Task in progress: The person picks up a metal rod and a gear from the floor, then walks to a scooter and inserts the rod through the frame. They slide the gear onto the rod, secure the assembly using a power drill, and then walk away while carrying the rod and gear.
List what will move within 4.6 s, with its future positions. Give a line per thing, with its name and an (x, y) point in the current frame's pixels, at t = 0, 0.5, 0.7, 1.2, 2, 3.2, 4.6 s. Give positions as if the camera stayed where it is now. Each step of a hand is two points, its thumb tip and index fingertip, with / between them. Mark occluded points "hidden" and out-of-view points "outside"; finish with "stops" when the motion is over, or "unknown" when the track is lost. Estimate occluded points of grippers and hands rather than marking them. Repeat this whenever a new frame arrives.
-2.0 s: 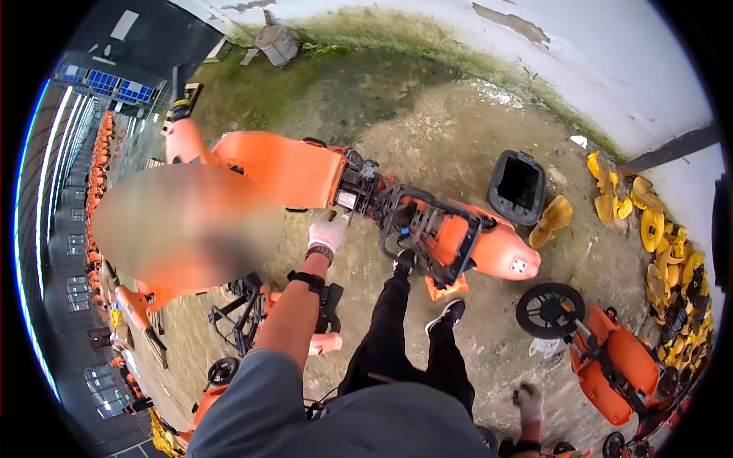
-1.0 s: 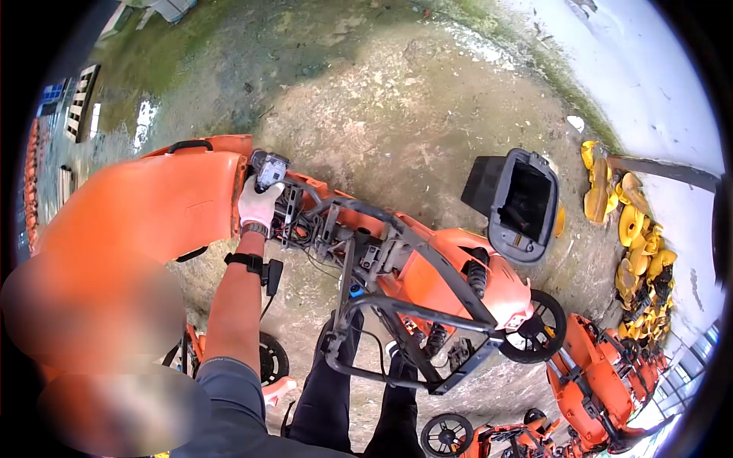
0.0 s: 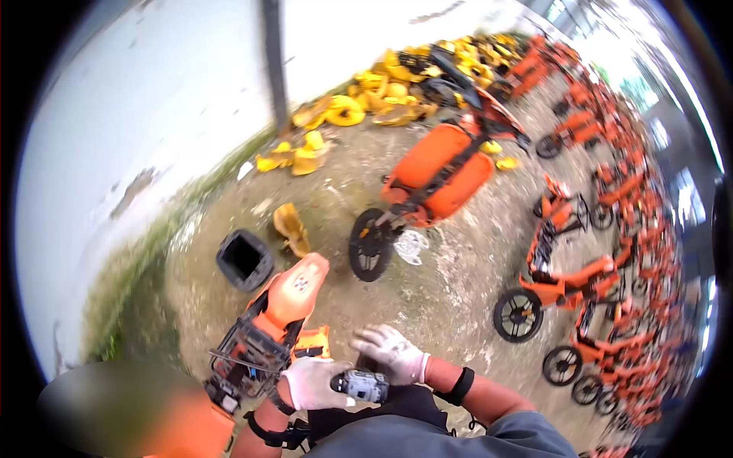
cordless power drill with long bit: (362, 385) (569, 330) (574, 326) (597, 270) (605, 219) (596, 213) (458, 159)
left hand: (351, 401)/(349, 367) (552, 331)/(550, 310) (544, 279)/(540, 265) (509, 172)/(503, 165) (522, 146)/(520, 122) (524, 150)/(521, 123) (358, 366)/(360, 369)
right hand: (376, 371)/(357, 342) (525, 350)/(525, 333) (540, 343)/(542, 329) (576, 289)/(570, 286) (593, 237)/(586, 234) (584, 235)/(579, 234) (458, 185)/(453, 182)

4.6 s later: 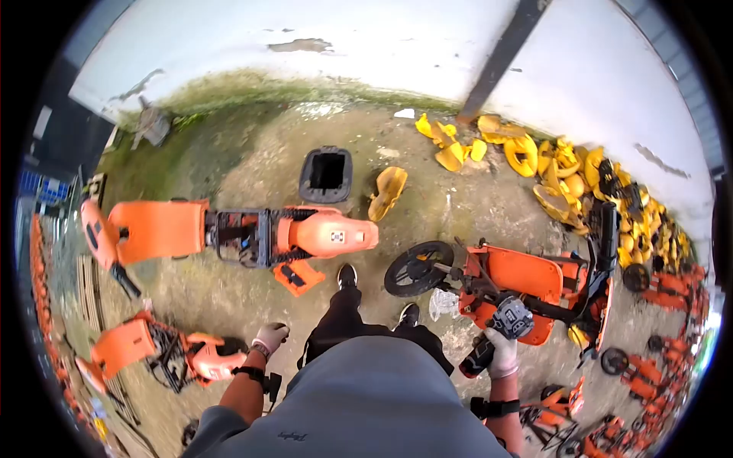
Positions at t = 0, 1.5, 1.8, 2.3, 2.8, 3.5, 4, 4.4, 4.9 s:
cordless power drill with long bit: (510, 319) (560, 161) (573, 208) (576, 244) (560, 244) (527, 249) (519, 242) (526, 241) (533, 250)
left hand: (287, 329)/(288, 330) (406, 120)/(397, 124) (435, 104)/(426, 106) (557, 118)/(556, 118) (593, 209)/(592, 208) (540, 256)/(543, 256) (542, 257)/(539, 259) stops
right hand: (490, 330)/(492, 323) (552, 152)/(551, 155) (567, 195)/(565, 198) (575, 233)/(571, 231) (564, 233)/(561, 234) (534, 240)/(528, 243) (525, 232)/(521, 237) (531, 231)/(527, 237) (535, 239)/(531, 245)

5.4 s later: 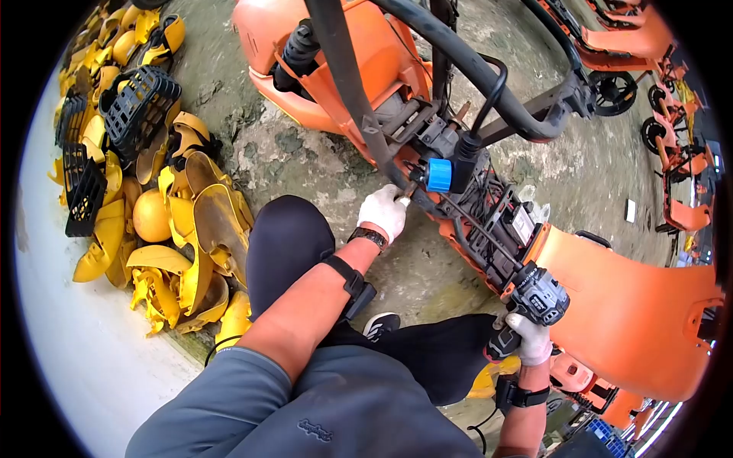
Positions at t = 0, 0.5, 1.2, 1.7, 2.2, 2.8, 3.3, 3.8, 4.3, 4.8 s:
cordless power drill with long bit: (537, 297) (556, 275) (559, 272) (559, 272) (561, 275) (569, 290) (556, 319) (506, 255) stops
rusty metal rod: (409, 191) (409, 190) (407, 188) (407, 189) (407, 188) (407, 189) (410, 187) (415, 185) (408, 189) (467, 107)
left hand: (404, 199)/(400, 193) (402, 200)/(397, 198) (400, 201)/(396, 200) (400, 201)/(397, 200) (401, 200)/(396, 199) (402, 199)/(396, 198) (407, 197)/(400, 192) (406, 198)/(400, 189) (409, 195)/(403, 188) (418, 187)/(414, 178)
right hand: (513, 320)/(513, 297) (530, 304)/(531, 281) (529, 304)/(525, 285) (529, 304)/(526, 283) (530, 306)/(528, 286) (538, 320)/(533, 301) (531, 337)/(529, 317) (511, 281)/(529, 264) (504, 262)/(522, 242) (430, 185)/(429, 192)

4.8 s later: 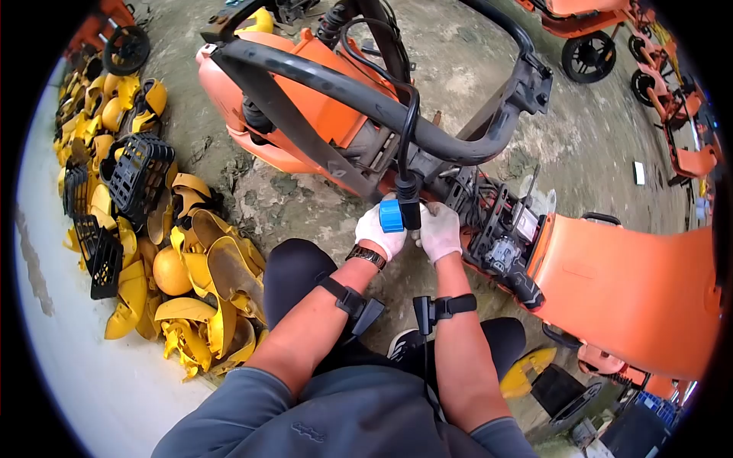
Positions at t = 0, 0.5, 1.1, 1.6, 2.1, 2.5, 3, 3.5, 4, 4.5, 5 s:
rusty metal rod: (436, 119) (413, 185) (405, 207) (405, 210) (408, 210) (409, 212) (406, 210) (406, 208) (408, 193) (459, 121) (445, 111)
small metal pin: hidden hidden hidden hidden hidden hidden hidden (389, 205) (394, 214) (331, 100) (391, 54)
left hand: (404, 211)/(400, 203) (398, 219)/(396, 196) (396, 228)/(394, 200) (398, 233)/(394, 203) (403, 207)/(402, 210) (405, 194)/(403, 207) (392, 196)/(392, 205) (381, 204)/(381, 203) (385, 215)/(383, 213) (318, 133)/(293, 58) (367, 56)/(357, 30)
right hand: (417, 206)/(419, 212) (417, 199)/(415, 205) (422, 222)/(420, 221) (418, 210)/(415, 213) (408, 228)/(404, 227) (397, 225)/(387, 226) (393, 229)/(383, 233) (394, 217)/(389, 231) (400, 203)/(400, 210) (468, 157)/(467, 158) (435, 138)/(439, 136)

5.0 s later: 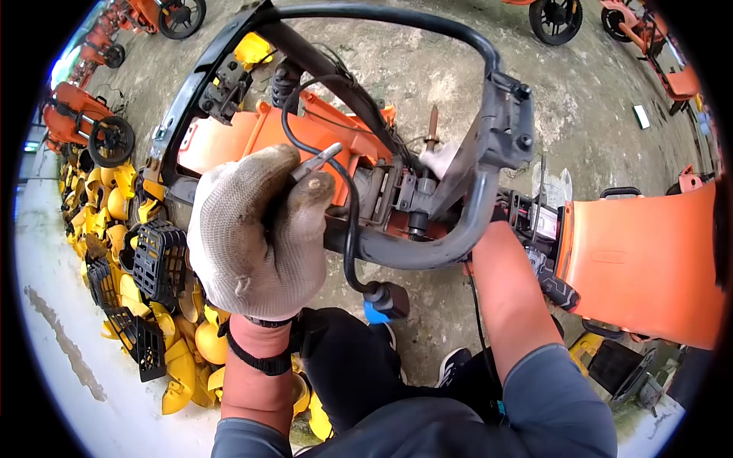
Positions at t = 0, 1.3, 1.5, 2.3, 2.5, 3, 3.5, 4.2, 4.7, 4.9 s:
rusty metal rod: (432, 132) (491, 98) (517, 115) (434, 338) (414, 334) (404, 338) (429, 337) (420, 329) stops
small metal pin: (317, 161) (331, 152) (330, 150) (377, 302) (380, 312) (415, 326) hidden hidden hidden hidden
left hand: (293, 176)/(267, 151) (296, 168)/(276, 132) (290, 166)/(270, 133) (311, 321)/(311, 309) (369, 314)/(372, 305) (389, 310)/(406, 315) (413, 301)/(426, 308) (418, 295)/(431, 312) (428, 296)/(436, 311) (433, 296)/(440, 312)
right hand: (430, 164)/(434, 158) (468, 104)/(470, 114) (521, 106)/(517, 117) (446, 325)/(442, 330) (420, 321)/(423, 327) (438, 321)/(425, 309) (437, 336)/(427, 322) (389, 269)/(402, 234) (399, 270)/(416, 250) (409, 269)/(417, 252)

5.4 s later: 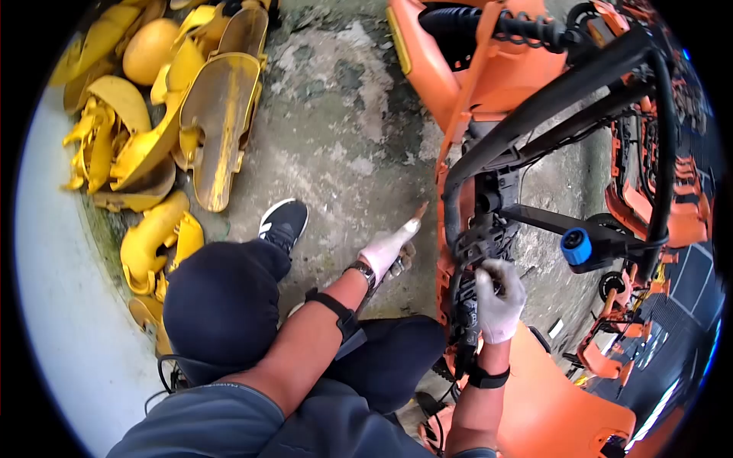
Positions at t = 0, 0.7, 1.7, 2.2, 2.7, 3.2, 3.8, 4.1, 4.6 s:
cordless power drill with long bit: (467, 321) (467, 321) (467, 321) (467, 321) (478, 313) (477, 312) (488, 418) outside outside
rusty metal rod: (393, 254) (402, 266) (397, 253) (404, 258) (401, 269) (399, 274) (462, 351) hidden hidden
round metal gear: hidden (422, 268) (397, 260) (400, 264) (398, 264) (398, 265) (452, 325) hidden hidden
left hand: (415, 223)/(411, 254) (430, 266)/(431, 262) (411, 255)/(414, 252) (415, 262)/(419, 257) (414, 261)/(418, 261) (415, 263)/(420, 265) (491, 313)/(488, 312) unknown
right hand: (480, 271)/(483, 265) (451, 271)/(456, 258) (508, 189)/(511, 177) (553, 246)/(551, 238) (478, 332)/(490, 321) (469, 337)/(483, 329) (480, 455)/(499, 421) outside outside

